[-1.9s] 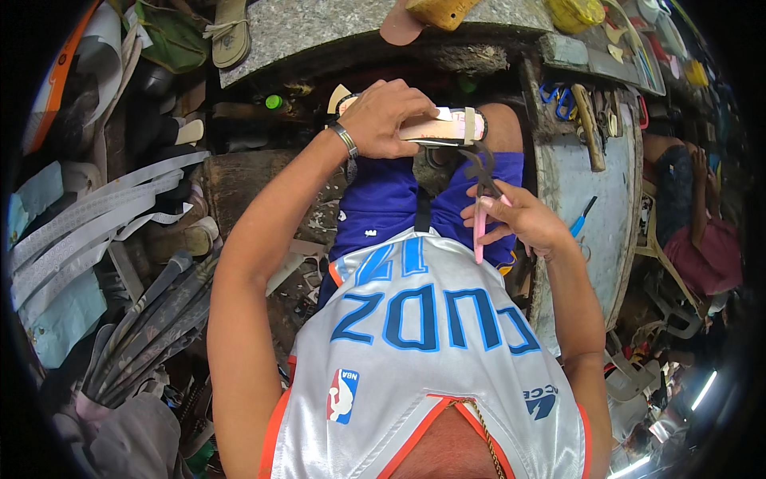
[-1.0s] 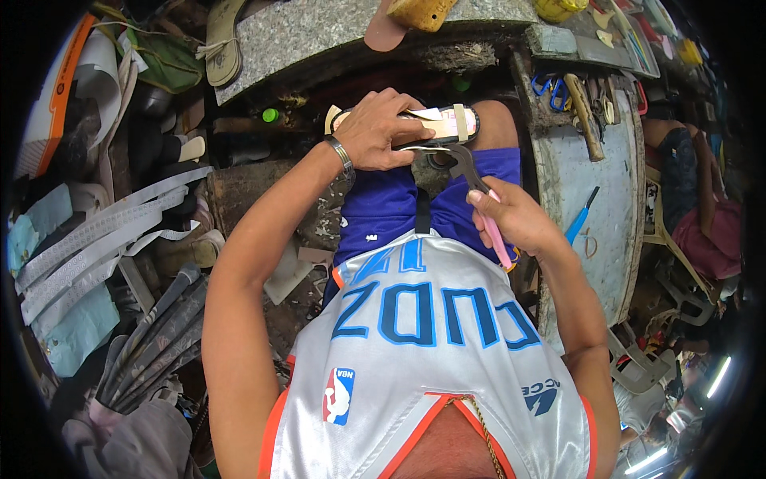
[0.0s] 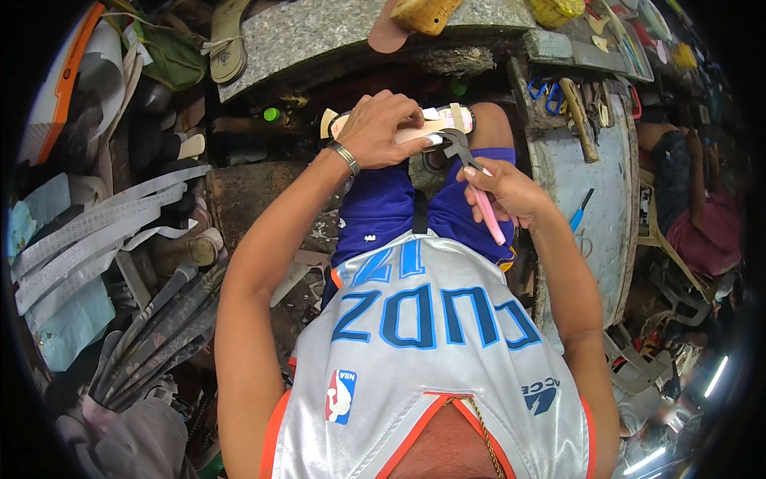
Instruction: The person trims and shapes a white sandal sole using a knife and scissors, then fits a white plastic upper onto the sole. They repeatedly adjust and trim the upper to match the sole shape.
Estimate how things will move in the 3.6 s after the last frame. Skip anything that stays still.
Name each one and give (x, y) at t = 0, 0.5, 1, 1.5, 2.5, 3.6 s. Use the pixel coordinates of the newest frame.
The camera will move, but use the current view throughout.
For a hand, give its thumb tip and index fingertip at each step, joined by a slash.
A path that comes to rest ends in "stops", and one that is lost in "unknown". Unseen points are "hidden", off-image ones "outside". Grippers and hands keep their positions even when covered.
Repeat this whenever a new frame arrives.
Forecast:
sandal with white upper on a shoe last: (409, 122) (408, 123) (399, 126) (386, 93) (427, 132) (428, 134)
pink-handled pincers: (474, 182) (452, 147) (453, 152) (469, 173) (479, 166) (490, 170)
left hand: (426, 145)/(418, 124) (427, 140)/(414, 112) (331, 115)/(278, 118) (389, 98)/(321, 55) (441, 141)/(440, 108) (439, 143)/(450, 110)
right hand: (464, 170)/(459, 180) (447, 154)/(458, 140) (447, 165)/(459, 159) (454, 178)/(454, 180) (475, 177)/(478, 164) (485, 186)/(487, 175)

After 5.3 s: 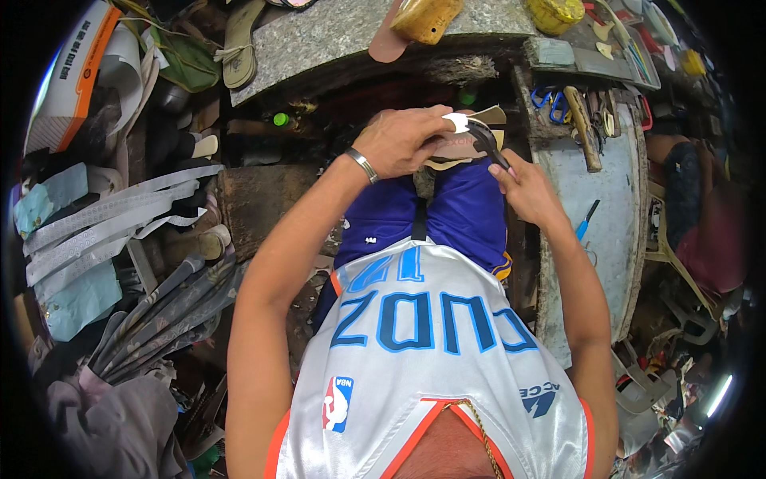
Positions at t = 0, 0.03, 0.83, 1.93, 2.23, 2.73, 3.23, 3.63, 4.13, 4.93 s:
sandal with white upper on a shoe last: (437, 137) (437, 136) (439, 139) (415, 149) (412, 149) (415, 150) (417, 150) (419, 147) (421, 145) (415, 149)
pink-handled pincers: (499, 158) (499, 158) (517, 137) (425, 192) (425, 191) (428, 192) (427, 200) (430, 196) (430, 210) (419, 213)
left hand: (437, 146)/(449, 128) (434, 146)/(447, 129) (446, 153)/(458, 111) (388, 155)/(396, 130) (392, 156)/(397, 135) (395, 162)/(398, 138) (393, 166)/(394, 143) (398, 165)/(398, 142) (404, 170)/(399, 142) (398, 171)/(392, 145)
right hand: (493, 167)/(502, 175) (493, 165)/(503, 173) (498, 145)/(502, 149) (416, 200)/(414, 204) (415, 195)/(415, 204) (415, 200)/(426, 205) (418, 199)/(417, 209) (417, 199)/(425, 210) (416, 204)/(426, 221) (405, 208)/(415, 225)

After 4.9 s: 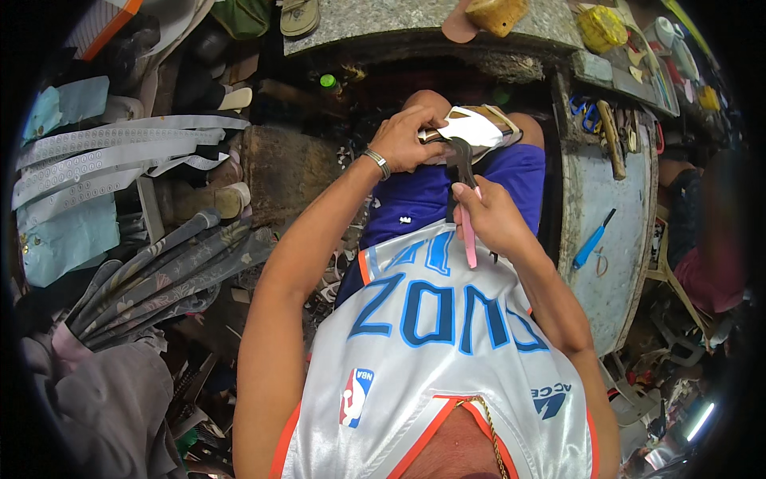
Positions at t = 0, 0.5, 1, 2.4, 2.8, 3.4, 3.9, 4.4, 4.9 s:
pink-handled pincers: (467, 192) (465, 194) (457, 188) (461, 161) (462, 181) (468, 181) (459, 180) (462, 183) (478, 181)
left hand: (443, 150)/(439, 125) (439, 154)/(437, 129) (438, 156)/(438, 123) (421, 141)/(431, 110) (443, 141)/(434, 112) (441, 139)/(437, 113) (437, 145)/(437, 113) (453, 128)/(438, 114) (452, 129)/(437, 115)
right hand: (454, 184)/(460, 204) (452, 197)/(462, 212) (443, 190)/(454, 203) (452, 177)/(460, 145) (459, 183)/(449, 181) (458, 185)/(460, 193) (453, 188)/(462, 191) (455, 185)/(451, 186) (469, 188)/(473, 186)

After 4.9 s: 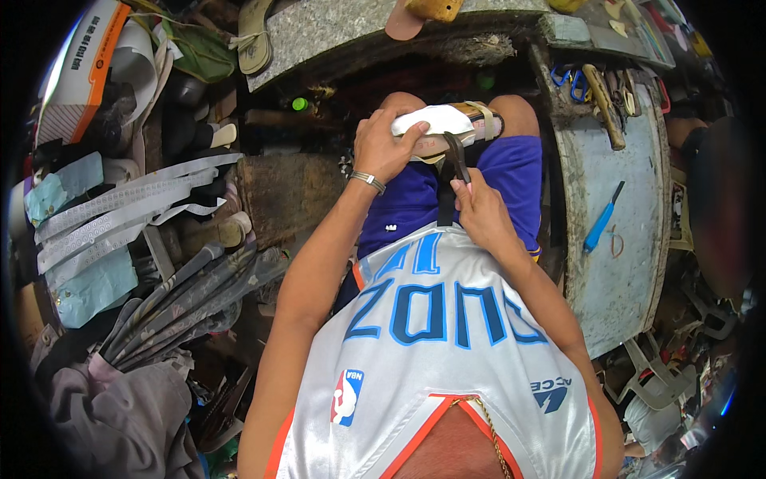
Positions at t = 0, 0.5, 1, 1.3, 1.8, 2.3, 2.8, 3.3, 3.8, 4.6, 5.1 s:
sandal with white upper on a shoe last: (439, 127) (439, 126) (439, 123) (439, 123) (437, 128) (436, 127) (440, 129) (441, 128) (440, 126) (471, 117) (461, 117)
pink-handled pincers: (463, 176) (481, 153) (455, 142) (478, 140) (456, 173) (438, 178) (445, 175) (448, 156) (425, 148) (503, 153) (500, 156)
left hand: (426, 128)/(411, 116) (435, 128)/(409, 112) (428, 129)/(415, 112) (427, 128)/(409, 108) (412, 142)/(408, 108) (414, 134)/(416, 111) (417, 140)/(418, 115) (415, 137)/(419, 114) (410, 151)/(421, 109) (466, 127)/(451, 88) (461, 120)/(451, 96)
right hand: (454, 185)/(460, 182) (473, 168)/(479, 160) (454, 156)/(462, 150) (471, 149)/(481, 147) (448, 173)/(443, 174) (430, 177)/(425, 177) (442, 187)/(453, 183) (451, 179)/(456, 141) (438, 169)/(425, 130) (505, 128)/(501, 123) (493, 170)/(502, 165)

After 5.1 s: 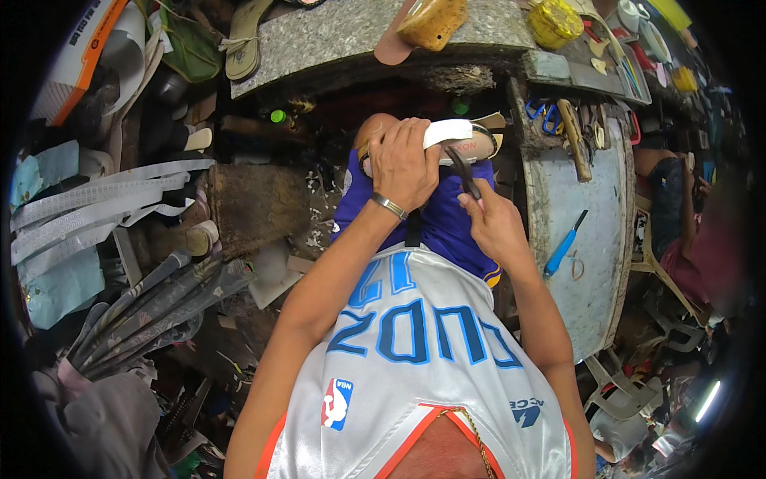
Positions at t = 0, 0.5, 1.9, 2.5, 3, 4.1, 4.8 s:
pink-handled pincers: (469, 183) (469, 171) (463, 189) (471, 140) (471, 136) (451, 177) (477, 147)
left hand: (435, 147)/(428, 122) (434, 143)/(430, 121) (425, 153)/(452, 139) (426, 147)/(448, 136) (433, 146)/(448, 138) (398, 159)/(411, 115) (402, 163)/(426, 133)
right hand: (462, 196)/(471, 192) (461, 184)/(473, 181) (456, 187)/(452, 193) (476, 163)/(477, 123) (475, 158)/(479, 117) (449, 184)/(446, 173) (469, 168)/(477, 155)

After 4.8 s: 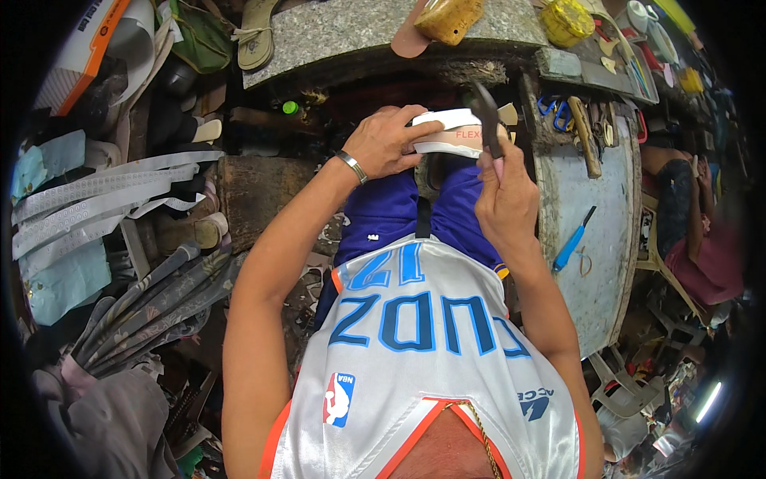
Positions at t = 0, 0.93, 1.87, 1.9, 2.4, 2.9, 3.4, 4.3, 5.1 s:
sandal with white upper on a shoe last: (448, 133) (451, 131) (452, 126) (453, 126) (452, 126) (456, 126) (457, 127) (456, 150) (453, 183)
pink-handled pincers: (493, 141) (450, 175) (468, 140) (455, 143) (470, 134) (475, 124) (468, 137) (534, 177) (506, 140)
left hand: (416, 156)/(440, 127) (421, 155)/(422, 110) (427, 153)/(415, 90) (427, 153)/(415, 89) (425, 153)/(414, 88) (425, 151)/(418, 89) (424, 154)/(418, 94) (491, 152)/(492, 119) (471, 156)/(466, 132)
right hand: (485, 162)/(492, 149) (448, 179)/(443, 177) (449, 151)/(456, 151) (446, 151)/(453, 151) (454, 149)/(461, 138) (469, 140)/(475, 141) (466, 147)/(474, 151) (509, 168)/(511, 176) (484, 151)/(507, 126)

